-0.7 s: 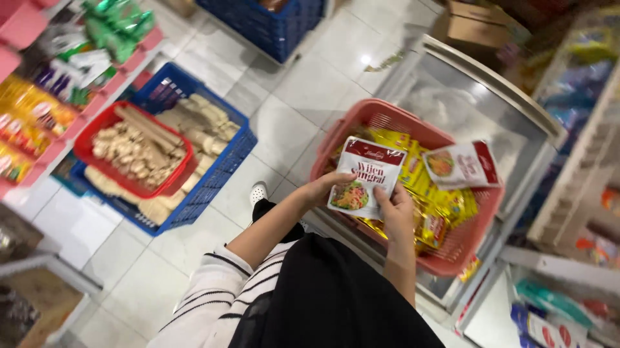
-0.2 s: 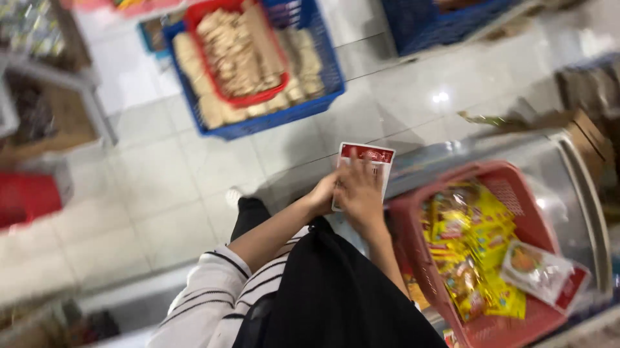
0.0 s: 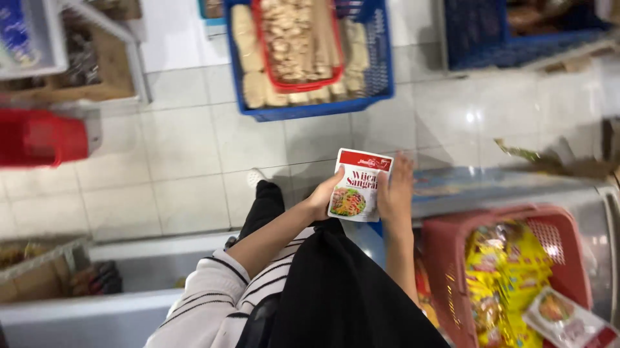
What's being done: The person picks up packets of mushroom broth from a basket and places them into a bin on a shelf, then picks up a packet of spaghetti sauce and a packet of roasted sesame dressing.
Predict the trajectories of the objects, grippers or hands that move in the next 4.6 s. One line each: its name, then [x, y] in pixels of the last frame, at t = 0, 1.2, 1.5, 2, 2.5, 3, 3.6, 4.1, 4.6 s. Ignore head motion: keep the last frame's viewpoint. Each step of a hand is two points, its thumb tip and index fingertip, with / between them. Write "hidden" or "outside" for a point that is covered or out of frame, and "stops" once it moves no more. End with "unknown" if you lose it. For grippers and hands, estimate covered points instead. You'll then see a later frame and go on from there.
white and red sesame dressing pouch: [359, 186] [67, 164] outside outside outside outside outside outside outside
left hand: [340, 168]/[362, 179] [46, 181]/[57, 165] outside outside outside outside outside outside outside
right hand: [375, 174]/[397, 150] [53, 150]/[53, 151] outside outside unknown

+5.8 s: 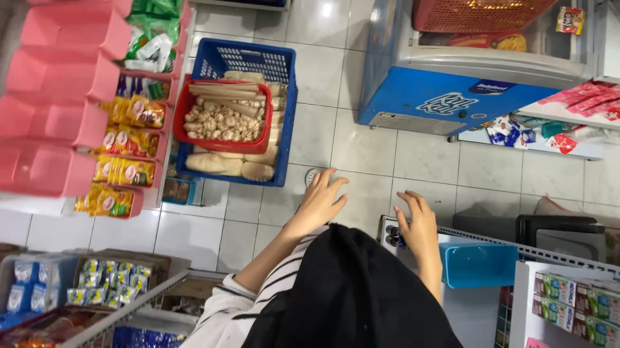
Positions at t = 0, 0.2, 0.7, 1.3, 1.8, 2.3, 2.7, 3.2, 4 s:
white and red sesame dressing pouch: hidden hidden hidden outside outside [456, 15] [409, 47] [363, 79] [316, 157]
left hand: [348, 197]/[348, 180] [370, 153]/[370, 133] [384, 122]/[385, 101] [408, 58]/[412, 39] [439, 17]/outside [436, 27]/[437, 26] [376, 81]/[393, 82] [338, 101]/[355, 92] [306, 176]/[310, 165]
right hand: [397, 209]/[401, 194] [419, 161]/[423, 147] [426, 128]/[429, 114] [470, 34]/[480, 15] [462, 16]/[463, 12] outside/[456, 3] [411, 26]/outside [362, 71]/[361, 37] [333, 137]/[319, 123]

